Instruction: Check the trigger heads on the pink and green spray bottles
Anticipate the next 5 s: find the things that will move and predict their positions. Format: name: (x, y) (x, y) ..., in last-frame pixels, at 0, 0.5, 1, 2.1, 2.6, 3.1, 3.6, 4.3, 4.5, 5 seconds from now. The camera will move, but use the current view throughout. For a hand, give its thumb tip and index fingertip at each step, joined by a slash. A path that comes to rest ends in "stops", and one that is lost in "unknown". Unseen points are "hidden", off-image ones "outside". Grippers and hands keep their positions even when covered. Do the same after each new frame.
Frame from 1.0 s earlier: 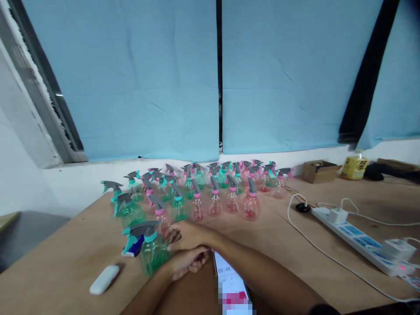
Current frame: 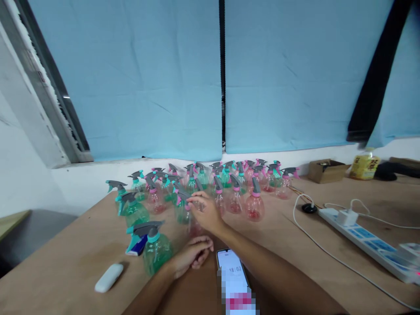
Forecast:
pink spray bottle: (193, 219) (217, 219) (219, 220) (220, 221) (220, 220) (220, 220) (203, 223) (169, 229) stops
right hand: (191, 204)/(187, 201) (216, 198)/(217, 193) (211, 208)/(206, 205) (214, 208)/(211, 208) (214, 207)/(212, 208) (213, 208)/(208, 208) (199, 208)/(198, 205) (165, 213)/(166, 211) (166, 216)/(166, 212) (182, 197)/(177, 192)

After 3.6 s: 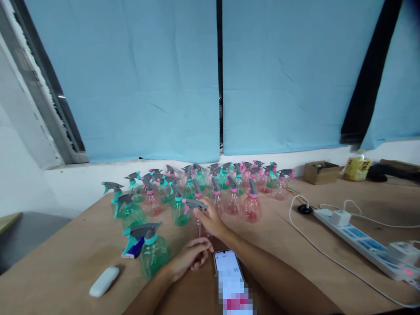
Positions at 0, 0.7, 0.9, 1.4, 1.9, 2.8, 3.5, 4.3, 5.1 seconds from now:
pink spray bottle: (201, 225) (166, 231) stops
green spray bottle: (180, 210) (180, 210) (180, 210) (180, 210) (182, 214) (216, 219) (217, 223) stops
right hand: (197, 210)/(196, 207) (162, 215)/(163, 213) (163, 218)/(164, 213) (180, 199)/(175, 193) (186, 197)/(180, 196) (211, 198)/(213, 191) (210, 209)/(203, 209) stops

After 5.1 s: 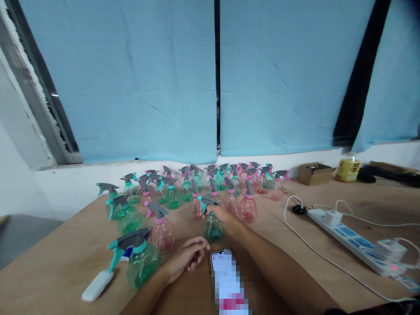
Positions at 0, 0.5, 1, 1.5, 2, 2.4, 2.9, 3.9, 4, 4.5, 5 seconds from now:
green spray bottle: (213, 224) (212, 224) (209, 224) (195, 224) (184, 224) (180, 219) stops
pink spray bottle: (196, 204) (196, 204) (196, 204) (196, 204) (196, 204) (196, 204) (196, 204) (202, 213) (204, 214) (210, 221) (212, 227)
right hand: (207, 210)/(200, 211) (206, 210)/(200, 211) (203, 211)/(200, 211) (195, 220)/(188, 216) (184, 218)/(179, 203) (180, 215)/(179, 204) (194, 204)/(192, 191) (204, 202)/(198, 193) (206, 202)/(200, 195) (203, 203)/(207, 193) (205, 214)/(196, 211)

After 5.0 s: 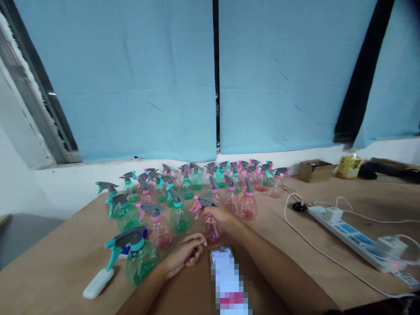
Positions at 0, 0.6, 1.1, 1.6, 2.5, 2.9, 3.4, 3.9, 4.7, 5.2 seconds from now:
pink spray bottle: (211, 226) (212, 225) (214, 225) (215, 225) (212, 222) (209, 219) (202, 210) (200, 208) (196, 208) (196, 208)
pink spray bottle: (214, 192) (214, 192) (214, 192) (214, 192) (214, 192) (214, 192) (214, 192) (214, 192) (214, 192) (220, 198)
right hand: (204, 212)/(195, 209) (207, 211)/(200, 211) (209, 212)/(201, 212) (210, 210)/(201, 210) (205, 208)/(200, 203) (208, 213)/(204, 201) (200, 210)/(203, 197) (200, 212)/(204, 199) (195, 213)/(203, 206) (214, 199)/(221, 187)

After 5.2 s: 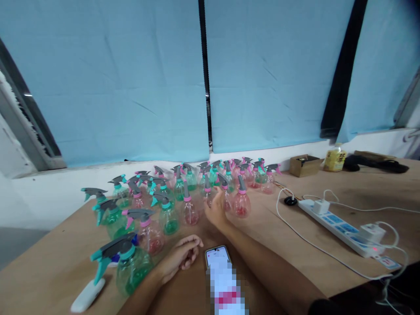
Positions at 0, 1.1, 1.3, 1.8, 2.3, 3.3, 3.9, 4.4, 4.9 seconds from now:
pink spray bottle: (209, 200) (210, 217) (209, 221) (209, 223) (208, 224) (208, 225) (208, 224) (211, 216) (211, 207)
right hand: (208, 199)/(214, 187) (204, 201)/(201, 197) (202, 206)/(197, 204) (202, 209)/(197, 212) (202, 211)/(197, 212) (202, 210)/(201, 211) (202, 209)/(200, 211) (205, 199)/(201, 197) (208, 204)/(212, 188)

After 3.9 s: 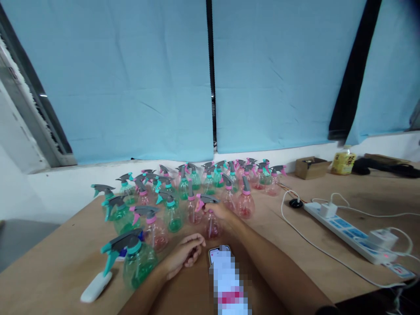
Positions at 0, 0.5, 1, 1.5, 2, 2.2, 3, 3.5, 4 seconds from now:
pink spray bottle: (212, 222) (215, 215) (216, 206) (211, 201) stops
pink spray bottle: (229, 197) (229, 197) (229, 197) (229, 197) (229, 197) (230, 199) (230, 208) (226, 217) (225, 219)
right hand: (206, 208)/(204, 210) (209, 199)/(205, 196) (212, 204)/(216, 187) (209, 208)/(214, 188) (226, 205)/(225, 191) (227, 203)/(226, 189) (223, 198)/(232, 191) (219, 205)/(214, 196) (215, 208)/(212, 205)

